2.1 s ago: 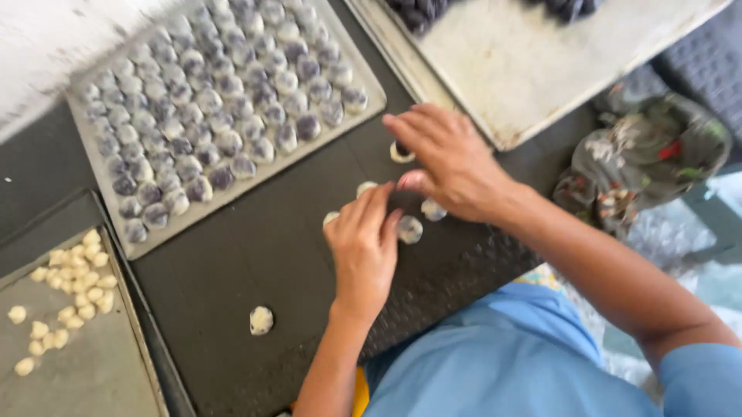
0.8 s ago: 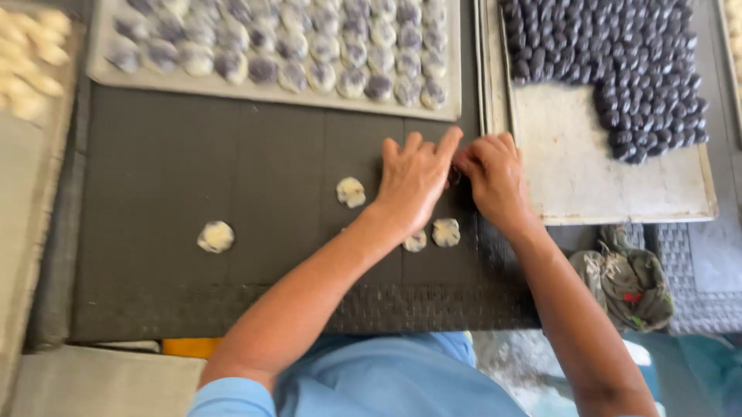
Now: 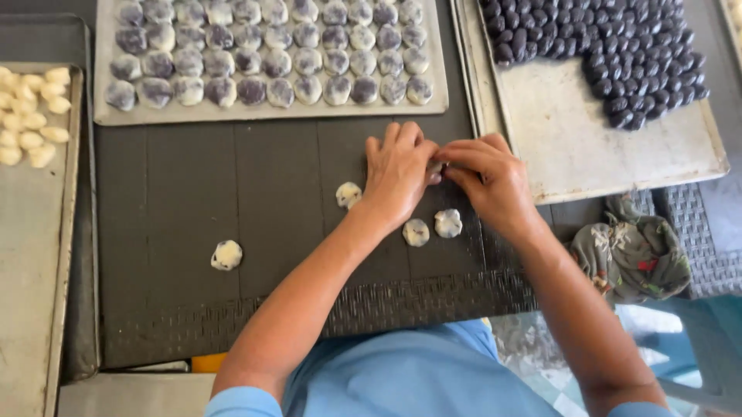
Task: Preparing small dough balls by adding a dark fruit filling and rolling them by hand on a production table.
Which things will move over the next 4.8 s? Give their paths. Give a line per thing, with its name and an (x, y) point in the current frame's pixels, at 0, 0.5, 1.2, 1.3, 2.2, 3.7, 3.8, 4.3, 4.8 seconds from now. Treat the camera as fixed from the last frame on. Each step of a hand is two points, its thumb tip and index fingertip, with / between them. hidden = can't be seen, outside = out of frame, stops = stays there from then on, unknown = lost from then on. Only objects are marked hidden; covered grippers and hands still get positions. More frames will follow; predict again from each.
small dough ball with dark filling: (437, 169) (439, 150) (431, 163) (438, 160) (428, 162) hidden hidden hidden hidden
left hand: (439, 178)/(433, 164) (456, 164)/(452, 156) (434, 154)/(441, 152) (431, 152)/(440, 143) (421, 163)/(428, 162) (267, 159)/(277, 145) (265, 137)/(268, 122) (335, 99)/(328, 73) (380, 134)/(375, 79)
right hand: (440, 176)/(439, 164) (436, 176)/(449, 144) (431, 164)/(439, 159) (425, 165)/(436, 157) (426, 169)/(435, 160) (388, 136)/(414, 81) (371, 139)/(397, 80) (352, 132)/(390, 76) (360, 129)/(387, 71)

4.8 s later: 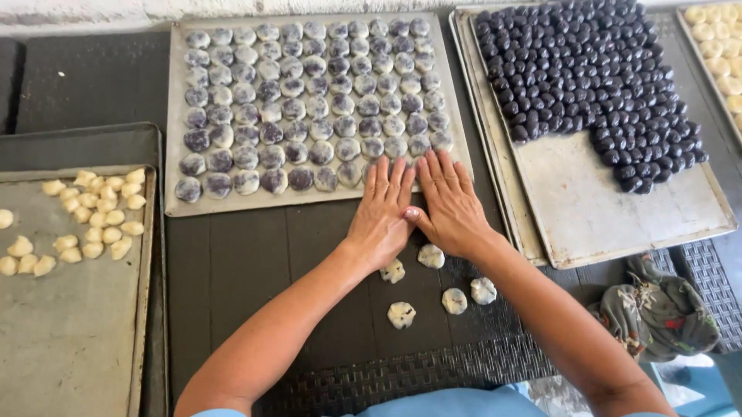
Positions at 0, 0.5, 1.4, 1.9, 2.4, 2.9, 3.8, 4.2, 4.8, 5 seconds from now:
left hand: (416, 212)/(411, 167) (411, 163)/(399, 119) (397, 100)/(392, 67) (396, 76)/(386, 40) (389, 58)/(388, 27) (266, 106)/(254, 62) (320, 213)/(305, 172) (318, 187)/(306, 148) (318, 152)/(304, 114) (315, 135)/(301, 95)
right hand: (399, 211)/(420, 158) (392, 165)/(414, 121) (383, 95)/(403, 64) (380, 68)/(398, 39) (386, 53)/(406, 23) (353, 55)/(375, 11) (314, 217)/(331, 157) (296, 204)/(320, 147) (287, 166)/(318, 120) (281, 146)/(309, 97)

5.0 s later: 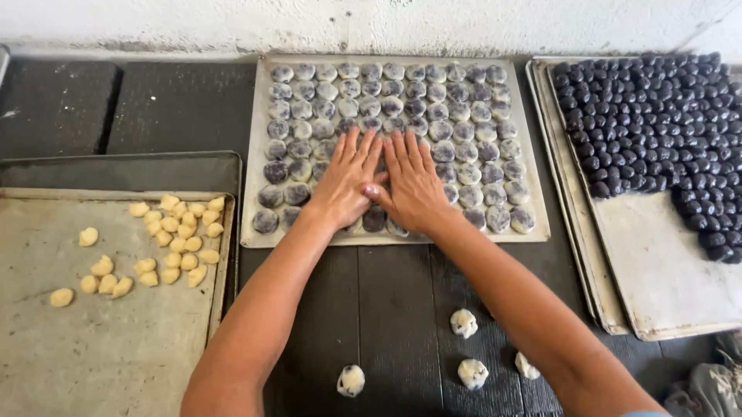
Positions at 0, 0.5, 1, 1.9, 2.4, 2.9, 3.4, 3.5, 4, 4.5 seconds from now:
left hand: (389, 180)/(380, 140) (389, 154)/(378, 120) (387, 124)/(376, 88) (323, 260)/(312, 206) (310, 416)/(286, 380) (268, 291)/(268, 252) (333, 247)/(318, 200) (334, 246)/(318, 198) (327, 219)/(320, 170) (326, 183)/(318, 139)
right hand: (360, 190)/(387, 143) (364, 161)/(388, 120) (366, 126)/(391, 87) (355, 99)/(381, 64) (329, 107)/(347, 62) (325, 280)/(333, 217) (299, 287)/(331, 216) (300, 290)/(333, 219) (293, 253)/(331, 190) (290, 208)/(329, 157)

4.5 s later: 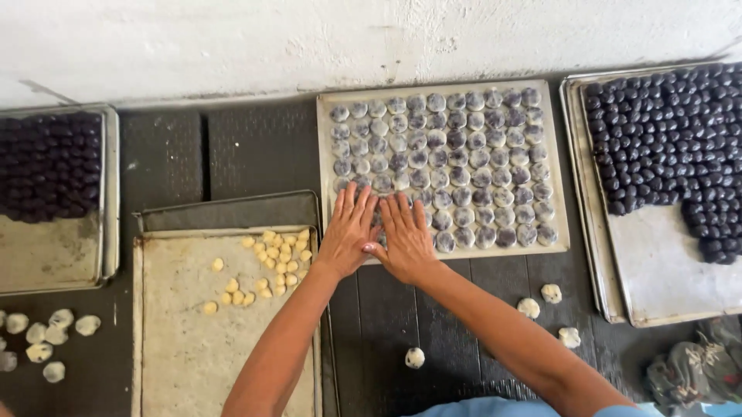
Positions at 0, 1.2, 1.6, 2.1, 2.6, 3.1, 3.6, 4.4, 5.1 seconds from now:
left hand: (384, 227)/(376, 194) (379, 168)/(372, 134) (366, 169)/(357, 133) (360, 287)/(342, 267) (361, 291)/(341, 269) (357, 289)/(338, 267) (356, 295)/(344, 276) (358, 293)/(349, 272) (364, 290)/(357, 271)
right hand: (359, 250)/(383, 201) (352, 179)/(376, 137) (357, 162)/(377, 120) (346, 156)/(371, 109) (318, 159)/(340, 110) (305, 173)/(324, 127) (304, 247)/(327, 197) (367, 224)/(390, 177) (436, 213)/(464, 168)

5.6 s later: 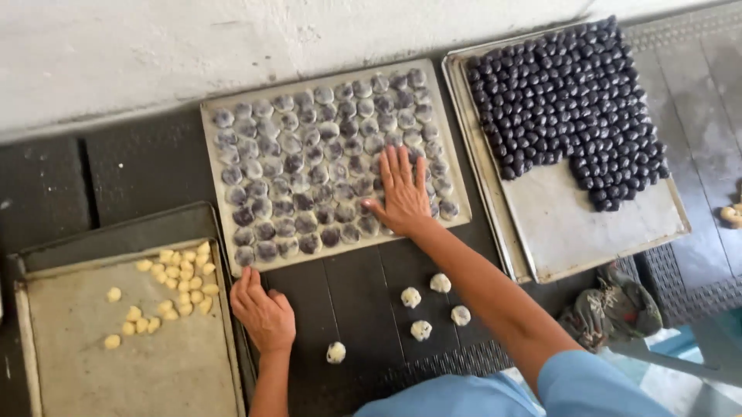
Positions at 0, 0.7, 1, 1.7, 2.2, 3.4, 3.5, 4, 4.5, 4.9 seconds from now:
left hand: (264, 291)/(257, 274) (312, 233)/(313, 212) (375, 164)/(353, 133) (439, 253)/(423, 213) (430, 217)/(413, 181) (412, 151)/(398, 115) (409, 147)/(397, 112) (402, 118)/(392, 83) (321, 188)/(300, 157) (331, 260)/(316, 236)
right hand: (365, 204)/(385, 157) (408, 195)/(423, 150) (377, 188)/(387, 140) (415, 267)/(427, 212) (406, 235)/(420, 182) (391, 159)/(404, 115) (390, 153)/(402, 112) (389, 122)/(404, 80) (371, 124)/(384, 77) (341, 144)/(347, 102)

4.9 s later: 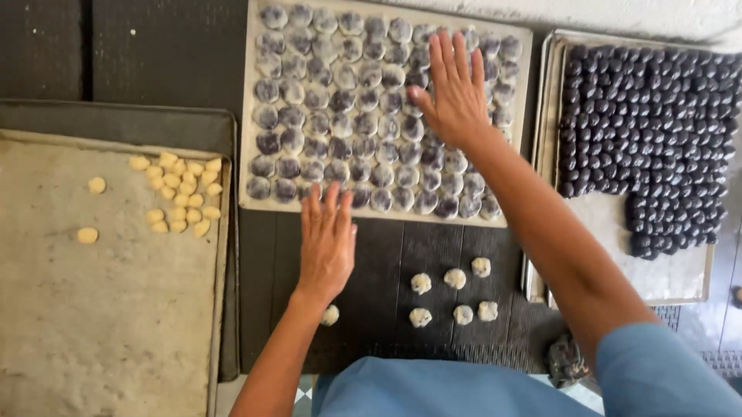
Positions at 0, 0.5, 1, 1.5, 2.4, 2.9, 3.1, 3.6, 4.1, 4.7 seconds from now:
left hand: (355, 227)/(352, 197) (389, 238)/(381, 199) (378, 235)/(371, 193) (388, 202)/(381, 157) (386, 139)/(382, 95) (397, 112)/(398, 68) (397, 103)/(399, 60) (338, 90)/(327, 44) (267, 244)/(245, 218) (268, 243)/(244, 218)
right hand: (407, 100)/(429, 53) (358, 258)/(386, 199) (352, 254)/(378, 197) (355, 215)/(386, 161) (359, 147)/(389, 100) (375, 114)/(406, 62) (377, 104)/(406, 54) (381, 78)/(415, 30) (348, 75)/(382, 25) (299, 77)/(336, 25)

